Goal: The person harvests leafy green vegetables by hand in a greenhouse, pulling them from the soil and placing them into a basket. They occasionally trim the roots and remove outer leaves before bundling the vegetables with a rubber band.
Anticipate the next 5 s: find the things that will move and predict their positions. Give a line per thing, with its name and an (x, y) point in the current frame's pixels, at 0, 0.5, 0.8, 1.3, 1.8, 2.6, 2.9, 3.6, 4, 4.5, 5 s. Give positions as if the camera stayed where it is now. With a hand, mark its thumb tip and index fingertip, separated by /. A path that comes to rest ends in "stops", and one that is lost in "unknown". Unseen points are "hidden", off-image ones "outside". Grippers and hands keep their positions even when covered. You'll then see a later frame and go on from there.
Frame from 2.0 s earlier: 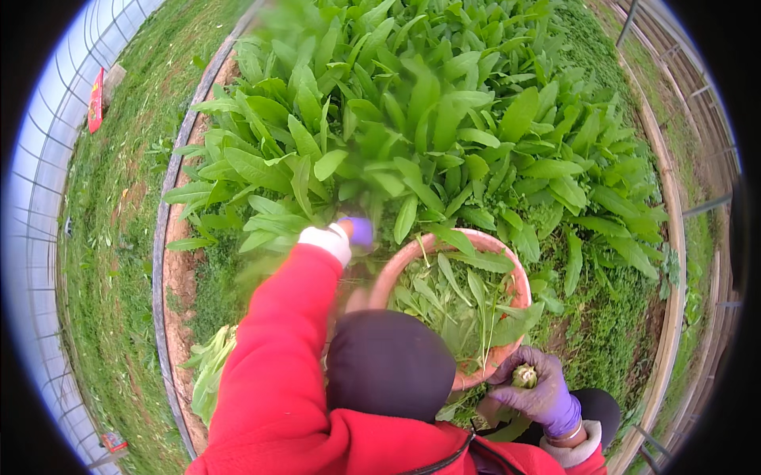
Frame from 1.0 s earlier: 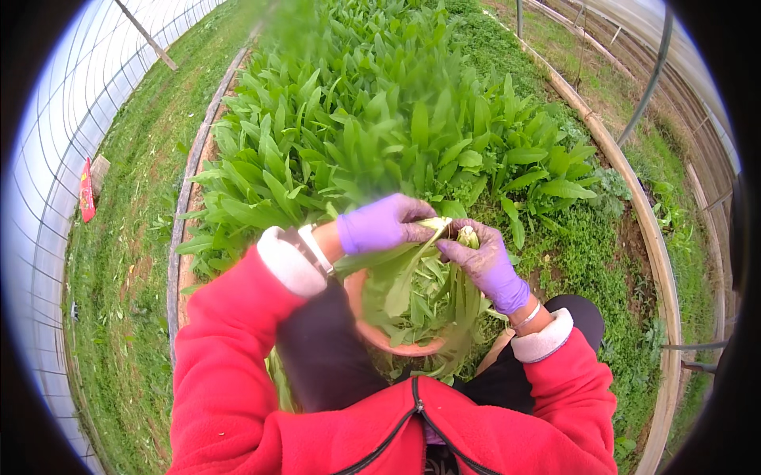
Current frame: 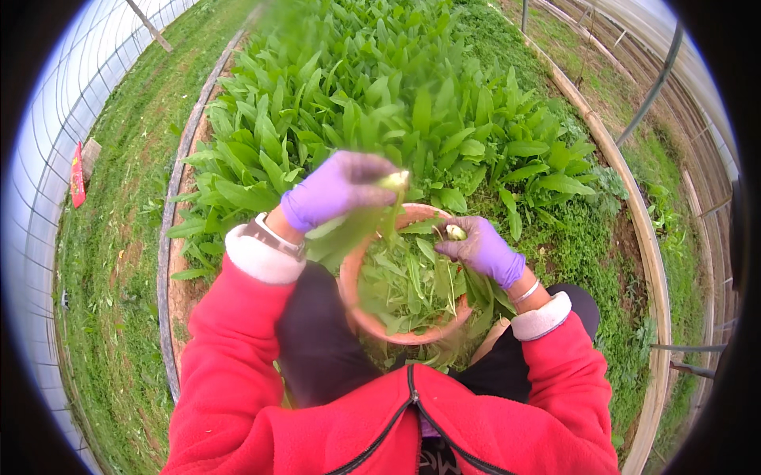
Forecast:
small bunch of long-leaf lettuce: (471, 273) (468, 254) (452, 271) (434, 256) (444, 244) (447, 257) (451, 261) (436, 268) (439, 287) (441, 278) (466, 310)
long-leaf lettuce plant: (357, 220) (382, 206) (416, 261) hidden hidden hidden hidden hidden hidden hidden hidden
long-leaf lettuce plant: hidden hidden hidden hidden (264, 188) (283, 206) (275, 215) (287, 247) (296, 234) (390, 225) (420, 272)
left hand: (390, 199)/(400, 177) (417, 207)/(406, 176) (446, 233)/(442, 196) (438, 205)/(447, 181) (341, 211)/(335, 215) (309, 235)/(308, 233) (322, 246)/(321, 245) (300, 233)/(298, 232) (303, 193)/(307, 188) (403, 158)/(402, 144) (427, 177)/(430, 166)
right hand: (436, 246)/(433, 226) (438, 224)/(436, 192) (440, 217)/(427, 198) (439, 196)/(439, 173) (487, 193)/(489, 185) (460, 228)/(475, 221) (473, 238)/(475, 225) (453, 263)/(447, 247) (441, 280)/(446, 269) (427, 263)/(413, 234) (446, 287)/(437, 279)

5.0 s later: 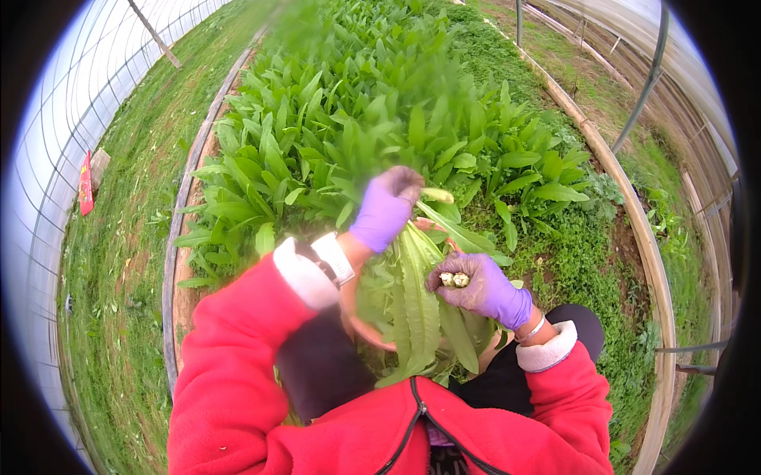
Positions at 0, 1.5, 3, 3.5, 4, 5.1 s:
small bunch of long-leaf lettuce: (458, 315) (459, 281) (454, 284) (450, 289) (497, 244) (444, 251)
long-leaf lettuce plant: (414, 279) (366, 214) (421, 272) hidden hidden hidden
long-leaf lettuce plant: hidden hidden hidden hidden (232, 192) (249, 218)
left hand: (418, 188)/(421, 177) (406, 224)/(418, 192) (461, 255)/(457, 218) (480, 265)/(468, 222) (361, 257)/(358, 260) (287, 235)/(285, 226)
right hand: (437, 292)/(429, 285) (460, 249)/(449, 222) (457, 237)/(453, 218) (472, 235)/(464, 213) (592, 195)/(581, 181) (469, 205)/(483, 201)

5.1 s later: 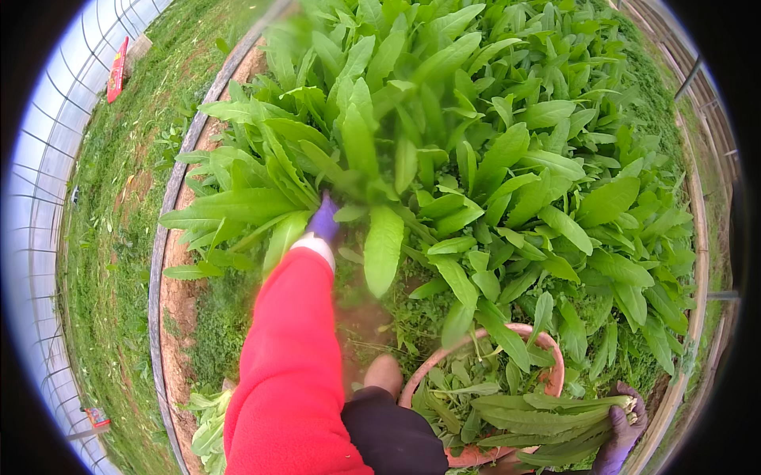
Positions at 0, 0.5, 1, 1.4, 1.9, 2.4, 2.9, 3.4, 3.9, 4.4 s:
small bunch of long-leaf lettuce: (553, 425) (549, 418) (535, 430) (525, 445) (521, 451) outside outside outside outside outside
long-leaf lettuce plant: (285, 190) (281, 219) (257, 251) (259, 258) (335, 288) (366, 325) outside outside outside outside
long pale lettuce leaf: hidden hidden hidden hidden hidden (471, 316) hidden (628, 405) (610, 346) hidden
left hand: (336, 226)/(337, 210) (352, 219)/(350, 208) (336, 223)/(331, 214) (329, 211)/(322, 208) (328, 227)/(325, 227) (387, 318)/(414, 269) outside (584, 446)/(593, 427) (556, 399)/(545, 366) (574, 468)/(598, 429)
right hand: (615, 408)/(623, 388) (606, 398)/(612, 382) (590, 415)/(597, 399) (579, 439)/(587, 422) (557, 441)/(567, 419) outside outside outside outside outside

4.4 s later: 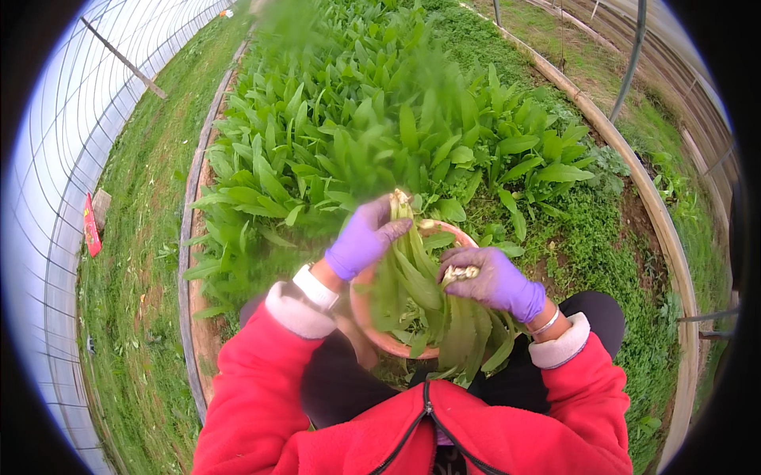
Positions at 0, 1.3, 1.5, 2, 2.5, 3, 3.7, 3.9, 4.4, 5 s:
small bunch of long-leaf lettuce: (466, 321) (435, 302) (437, 306) (419, 296) (405, 294) (391, 311) (195, 421) (211, 419) (248, 426) (252, 416)
long-leaf lettuce plant: (410, 267) (411, 304) hidden hidden hidden hidden hidden hidden hidden hidden
left hand: (409, 224)/(413, 201) (435, 276)/(429, 225) (437, 272)/(427, 218) (424, 285)/(430, 212) (438, 259)/(438, 233) (414, 261)/(382, 190) (222, 365)/(224, 369) (235, 366)/(237, 367) (276, 377)/(244, 366) (295, 383)/(248, 365)
right hand: (447, 287)/(442, 275) (434, 260)/(429, 227) (427, 254)/(425, 226) (429, 258)/(421, 223) (415, 230)/(401, 209) (447, 209)/(429, 119) (417, 256)/(400, 244) (413, 266)/(393, 256) (413, 255)/(393, 249) (287, 308)/(268, 305)

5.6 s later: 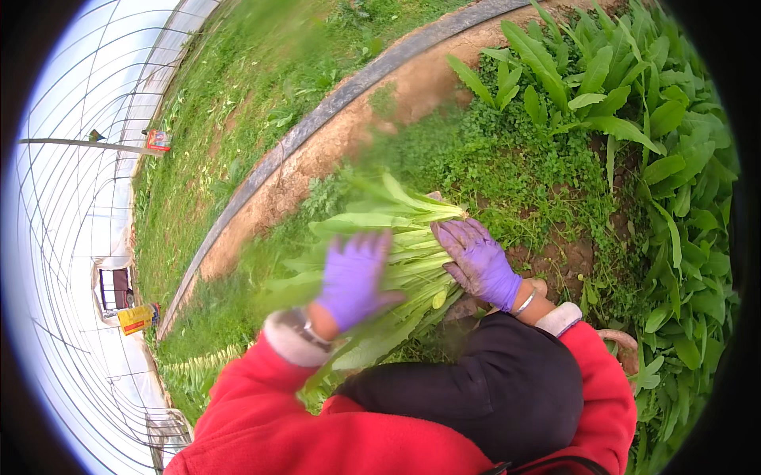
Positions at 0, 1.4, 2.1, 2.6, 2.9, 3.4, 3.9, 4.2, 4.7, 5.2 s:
large bundle of lettuce: (386, 279) (400, 259) (394, 257) (396, 252) (394, 253) (388, 249) (402, 268) (407, 286) (411, 308) (417, 301)
left hand: (401, 298)/(388, 225) (442, 270)/(431, 208) (441, 272)/(433, 212) (444, 276)/(438, 199) (443, 278)/(444, 196) (449, 280)/(445, 214) (440, 284)/(439, 212) (430, 292)/(450, 201) (435, 290)/(443, 200) (438, 292)/(448, 204)
right hand: (448, 267)/(438, 226) (448, 267)/(456, 210) (459, 230)/(463, 227) (467, 215)/(468, 214) (596, 167)/(588, 165) (463, 205)/(457, 187) (444, 286)/(447, 222) (445, 290)/(446, 228) (447, 320)/(457, 330) (563, 241)/(540, 229)

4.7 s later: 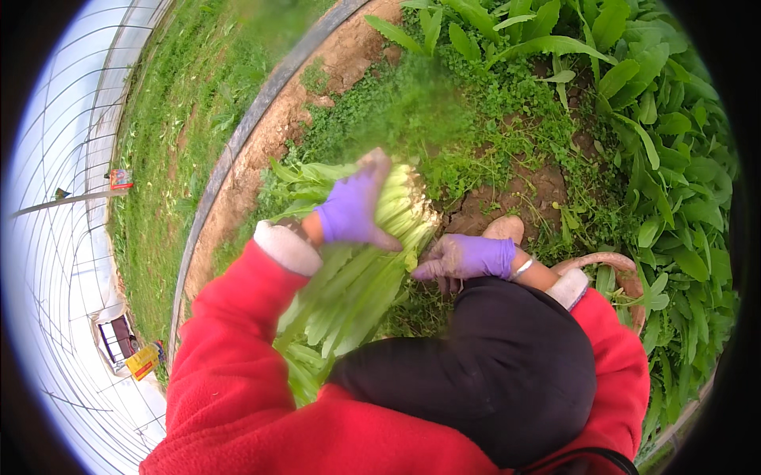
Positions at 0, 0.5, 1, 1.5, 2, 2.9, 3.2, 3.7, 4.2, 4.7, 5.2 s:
large bundle of lettuce: (351, 261) (353, 255) (356, 249) (405, 189) (480, 149) (498, 143) (488, 146) (502, 135) (509, 131) (488, 135) (484, 137)
brown cardboard sheet: (402, 220) (402, 220) (405, 224) (449, 175) (487, 137) (493, 123) stops
left hand: (397, 247)/(385, 154) (400, 248)/(391, 157) (399, 248)/(388, 167) (452, 185)/(452, 90) (509, 179)/(533, 95) (518, 193)/(539, 99) (519, 190)/(540, 101) (522, 178)/(547, 98) (530, 166)/(555, 102) (530, 167)/(545, 105) (526, 200)/(539, 142)
right hand: (415, 274)/(431, 284) (523, 167)/(496, 162) (428, 265)/(425, 260) (483, 204)/(472, 184) (564, 157)/(549, 142) (574, 130)/(554, 108) (566, 126)/(545, 112) (588, 147)/(556, 116) (600, 145)/(579, 121) (564, 125)/(558, 112) (569, 114)/(568, 100)

